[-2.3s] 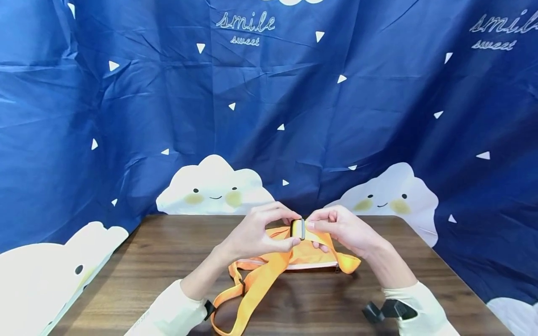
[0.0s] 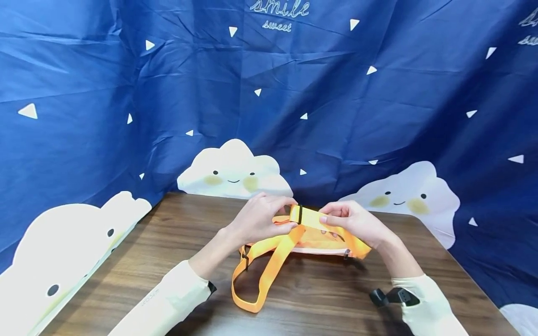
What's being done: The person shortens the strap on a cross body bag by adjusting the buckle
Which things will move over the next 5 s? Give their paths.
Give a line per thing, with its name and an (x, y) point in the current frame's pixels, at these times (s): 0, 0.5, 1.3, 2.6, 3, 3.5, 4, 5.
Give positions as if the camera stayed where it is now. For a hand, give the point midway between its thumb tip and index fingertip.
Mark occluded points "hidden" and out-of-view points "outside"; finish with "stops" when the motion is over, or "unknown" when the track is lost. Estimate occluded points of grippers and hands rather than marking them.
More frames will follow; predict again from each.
left hand: (302, 216) (307, 224) (316, 223) (303, 225) (317, 227) (312, 222) stops

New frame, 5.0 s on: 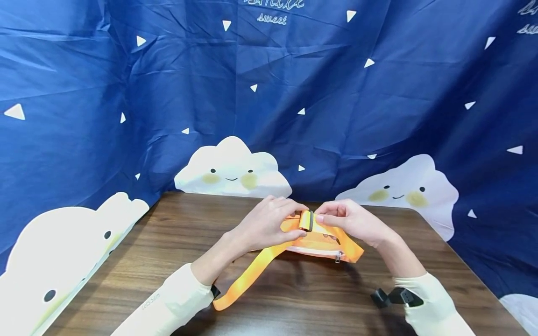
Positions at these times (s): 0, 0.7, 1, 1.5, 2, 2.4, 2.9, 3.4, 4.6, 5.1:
right hand: (321, 221) (326, 221) (322, 221) (323, 225) (329, 217) (331, 216) (337, 209) (338, 205) (324, 223) (329, 222)

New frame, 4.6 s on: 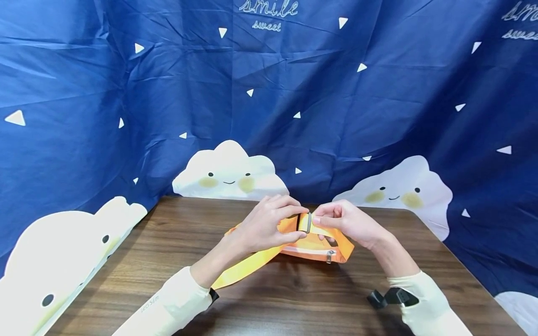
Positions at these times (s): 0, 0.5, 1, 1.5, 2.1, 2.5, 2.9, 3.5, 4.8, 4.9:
orange cross-body bag: (299, 246) (297, 244) (296, 247) (297, 249) (299, 247) (298, 246) (295, 249) (291, 249) stops

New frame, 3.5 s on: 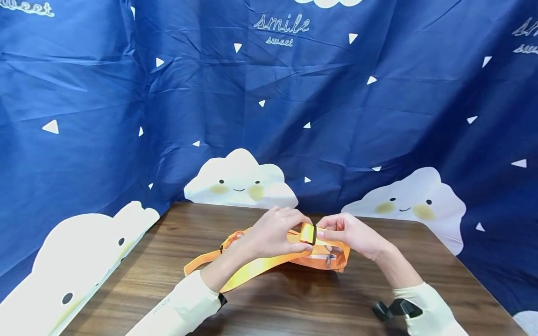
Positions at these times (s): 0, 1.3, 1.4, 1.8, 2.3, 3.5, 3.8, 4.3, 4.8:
orange cross-body bag: (300, 257) (298, 257) (298, 257) (299, 254) (296, 251) (294, 247) (298, 241) (311, 231) (318, 226)
left hand: (316, 237) (315, 239) (316, 239) (316, 236) (314, 233) (309, 230) (292, 221) (258, 205) (260, 216)
right hand: (323, 237) (321, 237) (320, 236) (323, 230) (328, 222) (343, 210) (356, 198) (401, 189) (425, 183)

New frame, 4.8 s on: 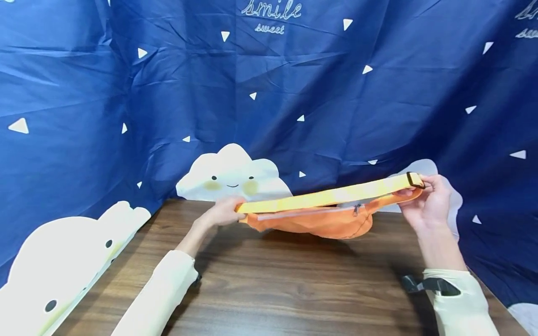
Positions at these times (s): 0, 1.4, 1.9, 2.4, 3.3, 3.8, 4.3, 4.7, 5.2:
orange cross-body bag: (313, 223) (296, 248) stops
left hand: (253, 213) (307, 226) (307, 224) (305, 223) (302, 222) (303, 221) (306, 227) (304, 221) (305, 227)
right hand: (422, 178) (315, 222) (315, 220) (316, 220) (316, 221) stops

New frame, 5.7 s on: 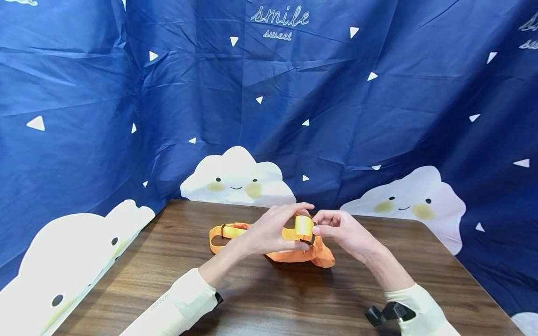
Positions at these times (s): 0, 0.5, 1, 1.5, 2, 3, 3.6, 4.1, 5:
orange cross-body bag: (298, 253) (300, 252) (305, 251) (310, 253) (305, 258) (303, 256) (304, 253) (306, 256) (311, 257)
left hand: (317, 230) (312, 230) (308, 225) (304, 224) (317, 224) (311, 223) (312, 222) (317, 229) (322, 224)
right hand: (318, 230) (330, 223) (338, 209) (339, 208) (322, 219) (317, 223) (322, 220) (321, 222) (332, 218)

